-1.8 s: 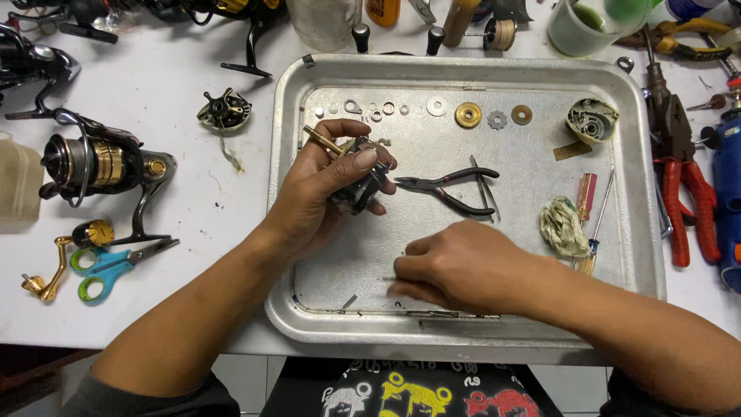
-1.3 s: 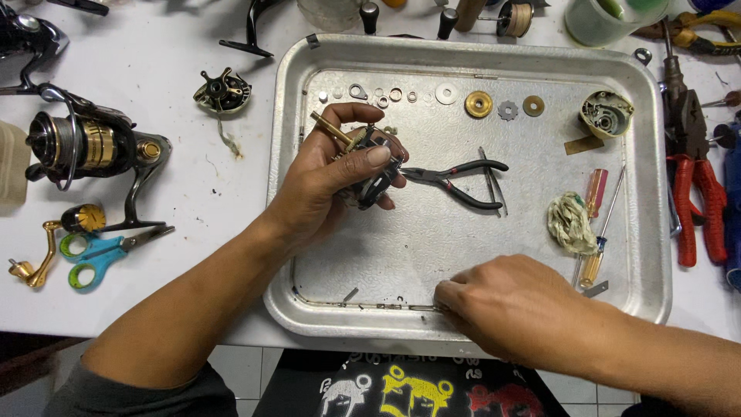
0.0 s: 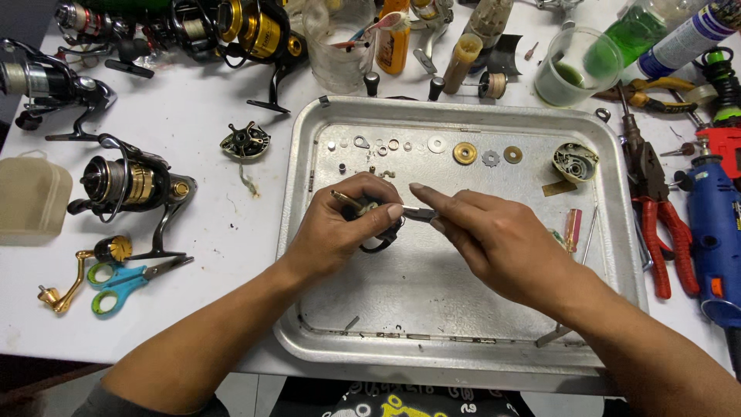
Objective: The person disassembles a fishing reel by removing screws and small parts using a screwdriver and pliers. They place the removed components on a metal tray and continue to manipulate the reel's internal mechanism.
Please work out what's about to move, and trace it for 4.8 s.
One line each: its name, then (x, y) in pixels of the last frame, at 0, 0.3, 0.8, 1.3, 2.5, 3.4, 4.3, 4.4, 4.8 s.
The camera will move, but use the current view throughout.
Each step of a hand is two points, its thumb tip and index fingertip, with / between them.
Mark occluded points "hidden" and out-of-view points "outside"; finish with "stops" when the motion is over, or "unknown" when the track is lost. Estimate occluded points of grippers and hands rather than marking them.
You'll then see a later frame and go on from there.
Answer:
black reel body with brass shaft: (373, 224) (375, 225) (373, 229) (357, 210) (368, 221) (370, 225) stops
orange and black screwdriver: (440, 217) (448, 221) (451, 235) (450, 230) (437, 239) (446, 233) (436, 232) (440, 233) (441, 232)
left hand: (399, 209)/(396, 214) (406, 217)/(403, 218) (416, 231)/(415, 228) (357, 190)/(370, 180) (373, 200)/(382, 195) (365, 192)/(377, 191) (368, 196)/(375, 193) (369, 196)/(376, 195) (374, 194)/(381, 191)
right hand: (438, 227)/(411, 186) (430, 235)/(436, 222) (425, 243)/(426, 237) (431, 245)/(426, 202) (435, 235)/(424, 238) (427, 233)/(420, 225) (424, 233)/(414, 227) (424, 232)/(416, 225) (427, 231)/(421, 235)

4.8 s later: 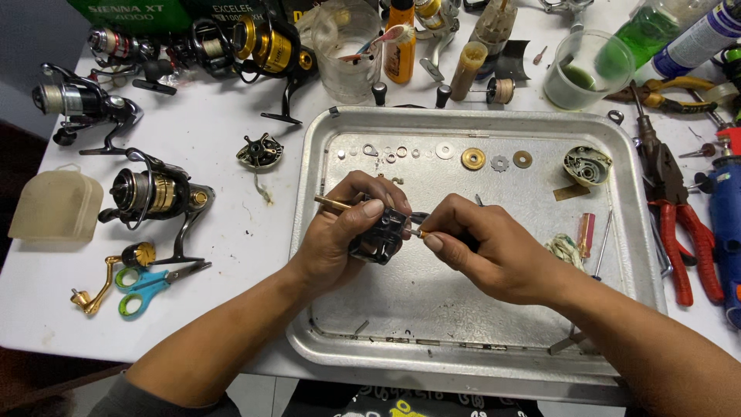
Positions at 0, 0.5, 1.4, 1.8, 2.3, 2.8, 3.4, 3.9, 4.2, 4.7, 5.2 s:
black reel body with brass shaft: (377, 234) (400, 238) (404, 254) (403, 256) (407, 260) (410, 259) (409, 254) (416, 251) (411, 262) (378, 217) (378, 238)
black needle-nose pliers: (420, 217) (420, 217) (420, 217) (420, 217) (420, 217) (420, 217) (420, 217) (420, 217) (420, 217) (420, 217) (443, 224)
orange and black screwdriver: (447, 237) (478, 224) (445, 248) (447, 243) (463, 220) (471, 218) (458, 247) (460, 242) (457, 253) (434, 251) (422, 232)
left hand: (379, 201)/(387, 198) (425, 269)/(423, 212) (424, 279)/(423, 228) (428, 279)/(434, 218) (429, 283)/(444, 214) (429, 283)/(445, 213) (429, 280)/(435, 203) (429, 280)/(441, 210) (433, 296)/(439, 235) (361, 175)/(393, 183) (385, 199)/(396, 209)
right hand: (432, 236)/(427, 241) (443, 227)/(437, 210) (441, 241)/(426, 236) (442, 242)/(434, 236) (443, 243)/(454, 225) (442, 247)/(449, 224) (436, 236)/(430, 230) (438, 232)/(435, 226) (439, 237)/(431, 238) (430, 257)/(423, 237) (459, 246)/(462, 216)

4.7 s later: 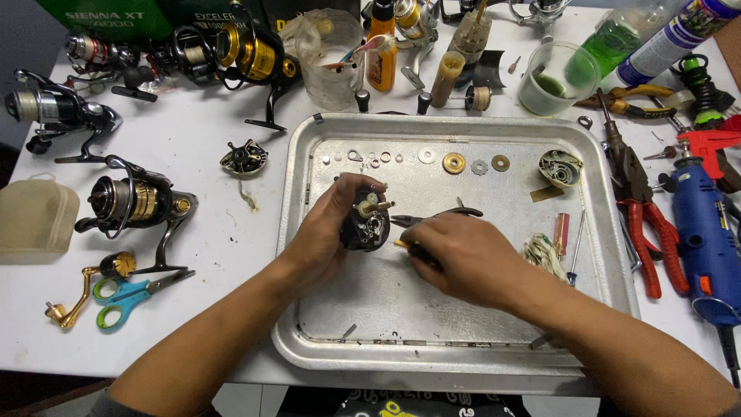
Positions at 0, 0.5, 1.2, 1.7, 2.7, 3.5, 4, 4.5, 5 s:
black reel body with brass shaft: (365, 222) (365, 242) (368, 263) (371, 265) (372, 274) stops
black needle-nose pliers: (428, 219) (428, 227) (427, 236) (421, 243) (420, 257) (422, 263) (424, 265) stops
orange and black screwdriver: (419, 251) (407, 234) stops
left hand: (348, 181)/(378, 189) (371, 204)/(382, 214) (379, 232)/(385, 234) (378, 224)/(382, 228) (381, 232)/(385, 243) (383, 240)/(384, 253) stops
right hand: (416, 260)/(409, 241) (443, 249)/(446, 220) (428, 241)/(418, 232) (419, 246)/(413, 237) (423, 261)/(414, 253) (425, 265)/(415, 262) (427, 267)/(415, 263) (428, 271)/(423, 272) (429, 272)/(422, 272)

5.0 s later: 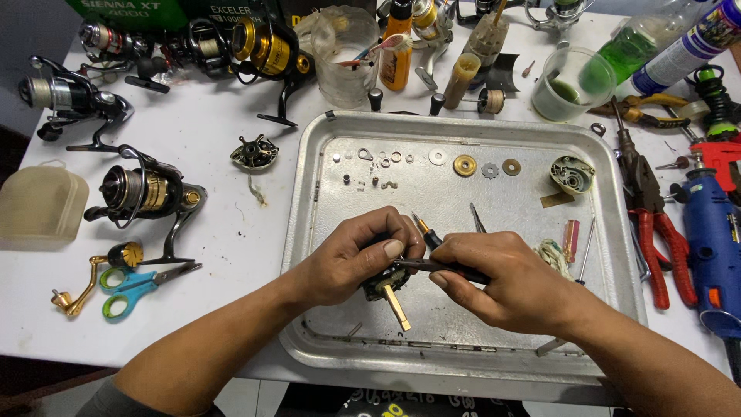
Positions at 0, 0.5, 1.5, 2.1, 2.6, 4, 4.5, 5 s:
black reel body with brass shaft: (386, 279) (386, 277) (391, 237) (422, 249) (430, 249) (434, 247) stops
black needle-nose pliers: (443, 268) (442, 265) (465, 207) (484, 204) stops
left hand: (400, 243)/(397, 255) (399, 239)/(398, 252) (398, 255)/(387, 216) (407, 257)/(396, 234) (398, 232)/(398, 230) (405, 255)/(421, 221) (413, 256)/(424, 225) (421, 266)/(428, 220)
right hand: (441, 273)/(434, 273) (438, 270)/(432, 271) (475, 219)/(477, 199) (419, 276)/(427, 208) (429, 274)/(429, 214) (424, 266)/(427, 211) (424, 265)/(428, 214) (428, 261)/(437, 211)

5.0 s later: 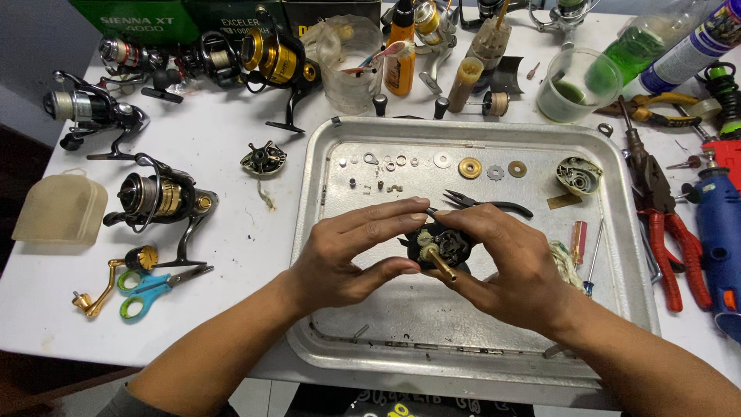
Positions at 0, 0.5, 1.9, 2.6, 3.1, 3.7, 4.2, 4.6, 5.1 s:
left hand: (421, 266)/(427, 221) (420, 265)/(427, 220) (400, 234)/(412, 225) (392, 235)/(412, 233) (426, 278)/(419, 220) (427, 273)/(421, 223) (426, 273)/(422, 220) (427, 270)/(424, 218) (425, 265)/(421, 222)
right hand: (429, 262)/(436, 213) (426, 261)/(434, 213) (429, 272)/(434, 218) (424, 279)/(429, 227) (427, 270)/(434, 221) (427, 265)/(438, 219) (430, 263)/(440, 216) (433, 259)/(441, 213) (441, 265)/(458, 222)

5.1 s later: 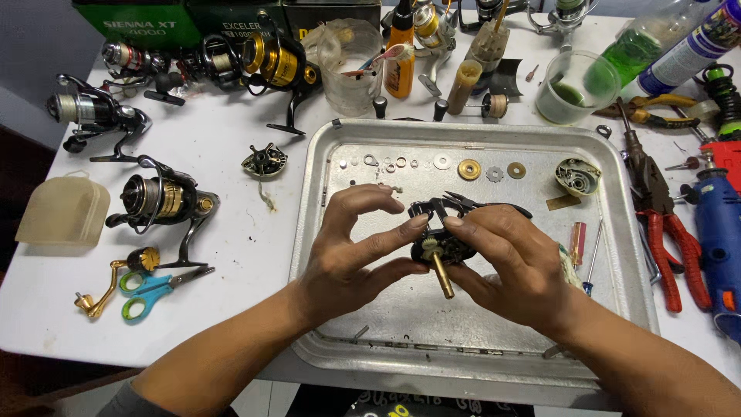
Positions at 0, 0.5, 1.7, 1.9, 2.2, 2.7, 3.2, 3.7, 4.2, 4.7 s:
black reel body with brass shaft: (439, 235) (439, 234) (436, 232) (436, 228) (436, 227) (438, 228) (440, 227) (438, 228) (438, 226) (433, 218)
left hand: (424, 265)/(419, 223) (428, 266)/(422, 227) (424, 263)/(381, 191) (422, 258)/(382, 184) (422, 254)/(400, 184) (422, 253)/(420, 204) (421, 250)/(424, 201) (420, 251)/(421, 202) (423, 250)/(422, 199) (415, 247)/(415, 178)
right hand: (439, 265)/(456, 222) (441, 267)/(460, 226) (436, 257)/(451, 214) (429, 254)/(449, 209) (432, 243)/(441, 202) (433, 242)/(442, 201) (435, 244)/(442, 200) (436, 248)/(442, 204) (433, 244)/(441, 199) (446, 246)/(453, 186)

